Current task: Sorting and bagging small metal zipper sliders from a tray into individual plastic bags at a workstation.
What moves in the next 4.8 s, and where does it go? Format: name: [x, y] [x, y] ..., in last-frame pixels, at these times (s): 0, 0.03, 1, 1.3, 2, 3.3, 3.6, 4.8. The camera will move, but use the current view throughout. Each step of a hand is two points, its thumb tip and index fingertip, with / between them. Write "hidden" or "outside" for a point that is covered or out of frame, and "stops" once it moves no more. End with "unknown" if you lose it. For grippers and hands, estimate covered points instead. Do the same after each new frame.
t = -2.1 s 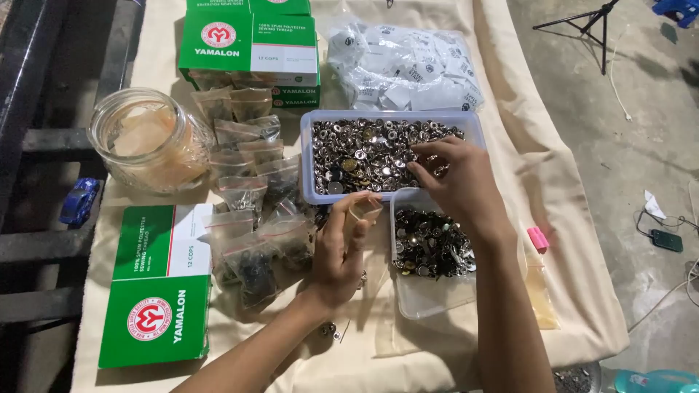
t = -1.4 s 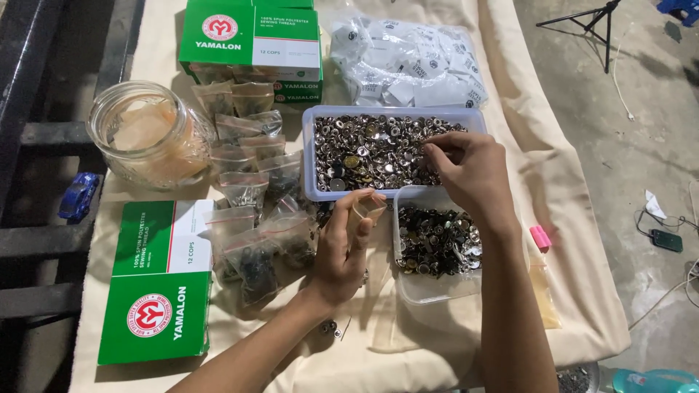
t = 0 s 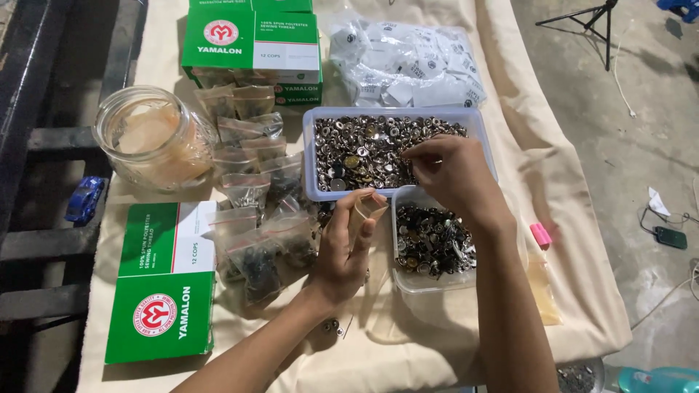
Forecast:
left hand: [371, 230]/[374, 202] [371, 230]/[374, 201] [370, 228]/[373, 199] [370, 229]/[373, 199] [375, 223]/[369, 196] [389, 227]/[379, 198] [360, 222]/[372, 199] [384, 229]/[376, 196]
right hand: [415, 164]/[404, 155] [411, 166]/[402, 156] [407, 155]/[405, 143] [412, 157]/[404, 143] [384, 207]/[375, 197] [400, 151]/[385, 136] [368, 144]/[357, 133] [394, 175]/[386, 170]

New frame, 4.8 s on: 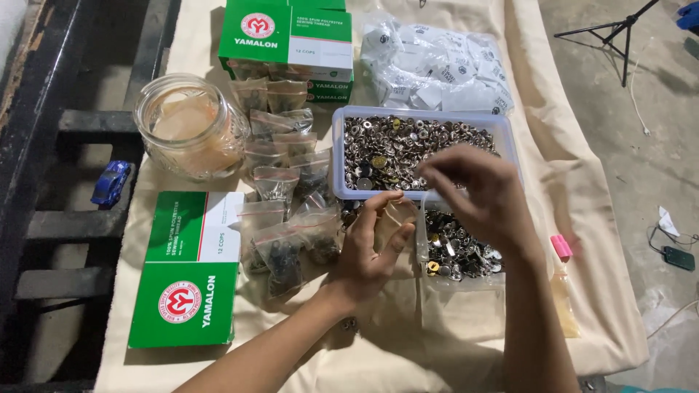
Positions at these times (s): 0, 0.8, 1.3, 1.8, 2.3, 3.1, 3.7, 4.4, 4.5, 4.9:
left hand: [411, 229]/[403, 196] [402, 224]/[401, 203] [397, 223]/[401, 200] [396, 223]/[400, 199] [399, 223]/[400, 199] [401, 225]/[401, 200] [417, 229]/[399, 198] [413, 227]/[396, 197] [412, 227]/[395, 199] [401, 218]/[398, 200]
right hand: [426, 175]/[417, 169] [439, 158]/[431, 151] [421, 148]/[420, 139] [443, 163]/[443, 149] [434, 170]/[433, 162] [433, 161]/[430, 150] [426, 162]/[423, 158] [403, 214]/[393, 211] [405, 214]/[390, 210] [433, 177]/[417, 168]

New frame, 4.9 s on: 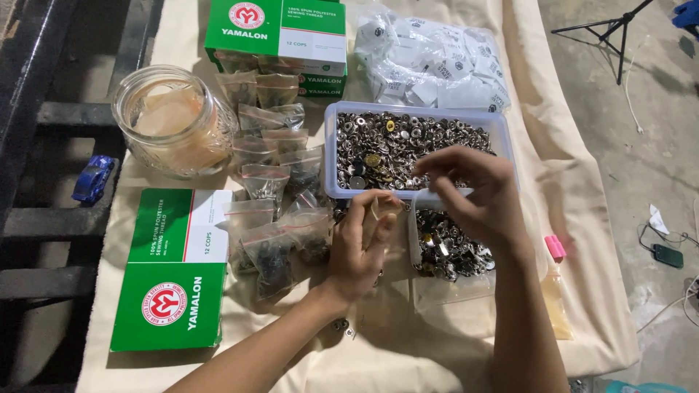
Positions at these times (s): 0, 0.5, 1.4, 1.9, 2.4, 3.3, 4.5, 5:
small clear zip bag: [381, 216] [380, 213] [389, 224] [396, 226] [388, 223] [384, 216] [396, 205] [395, 205]
left hand: [396, 219]/[393, 199] [381, 230]/[393, 201] [402, 233]/[397, 210] [416, 241]/[401, 198] [405, 232]/[399, 198] [395, 227]/[391, 194] [465, 251]/[411, 143] unknown
right hand: [430, 176]/[412, 167] [425, 158]/[423, 142] [416, 165]/[410, 153] [417, 161]/[412, 150] [412, 172]/[407, 157] [416, 166]/[426, 156] [414, 195]/[408, 193] [415, 195]/[409, 193]

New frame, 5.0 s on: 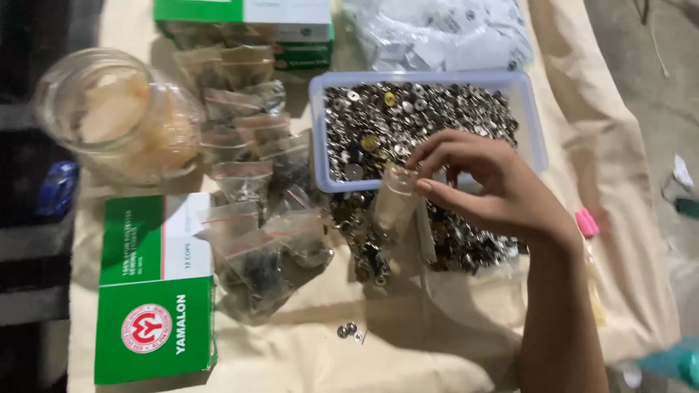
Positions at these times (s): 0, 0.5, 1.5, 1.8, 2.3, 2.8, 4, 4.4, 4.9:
small clear zip bag: [395, 200] [396, 196] [403, 239] [401, 239] [393, 226] [382, 224] [386, 221] stops
right hand: [419, 186]/[412, 184] [419, 187]/[415, 187] [414, 123]/[409, 106] [414, 104]/[411, 101] [414, 213]/[404, 207] [430, 147]/[420, 142] [404, 136]/[390, 125] [387, 134]/[383, 126] [414, 143]/[398, 126]

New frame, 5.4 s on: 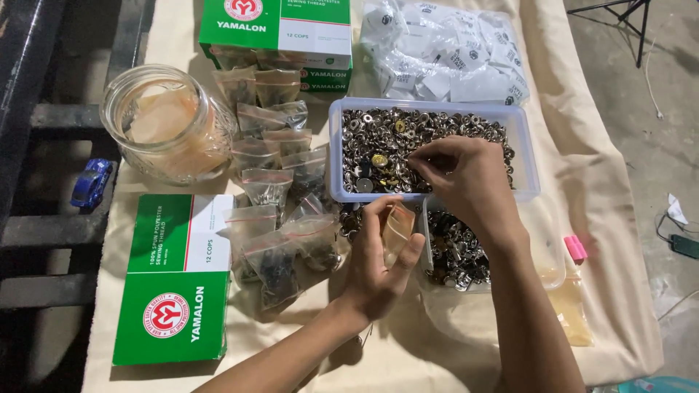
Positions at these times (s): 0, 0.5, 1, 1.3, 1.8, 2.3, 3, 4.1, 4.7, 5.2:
left hand: [420, 244]/[403, 204] [420, 243]/[404, 202] [419, 245]/[403, 205] [418, 244]/[402, 204] [434, 248]/[402, 204] [436, 246]/[407, 207] [439, 249]/[404, 205] [400, 235]/[405, 205] stops
right hand: [413, 166]/[408, 158] [411, 171]/[406, 153] [413, 164]/[407, 149] [422, 154]/[413, 138] [421, 217]/[403, 204] [435, 215]/[405, 205] [425, 226]/[406, 203] [422, 153]/[416, 146] [412, 158]/[412, 145] [421, 158]/[414, 147]

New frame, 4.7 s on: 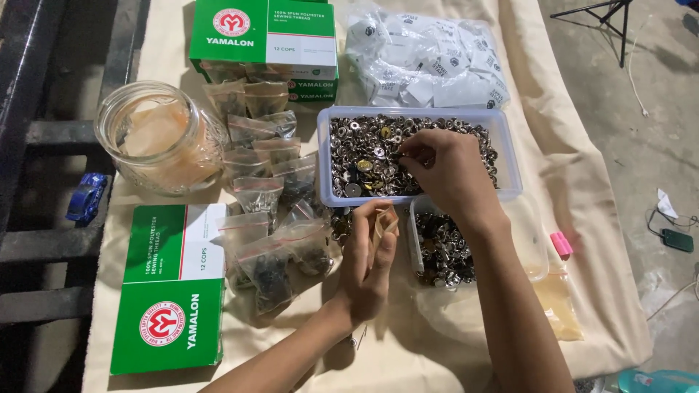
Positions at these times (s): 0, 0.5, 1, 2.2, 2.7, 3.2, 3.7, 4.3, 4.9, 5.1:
small round metal piece: hidden hidden hidden hidden hidden hidden hidden [418, 168] [422, 169] [406, 199]
left hand: [389, 237]/[392, 208] [386, 235]/[389, 203] [383, 236]/[390, 206] [406, 241]/[383, 201] [399, 237]/[391, 205] [382, 232]/[388, 209] [382, 233]/[388, 208] [385, 232]/[387, 207] [390, 234]/[388, 205] [409, 242]/[388, 206]
right hand: [400, 162]/[399, 149] [409, 161]/[401, 151] [405, 159]/[402, 152] [405, 162]/[399, 150] [423, 196]/[407, 186] [374, 167]/[370, 153] [399, 163]/[396, 157] [416, 173]/[415, 167] [420, 172]/[419, 166] [416, 206]/[410, 196]

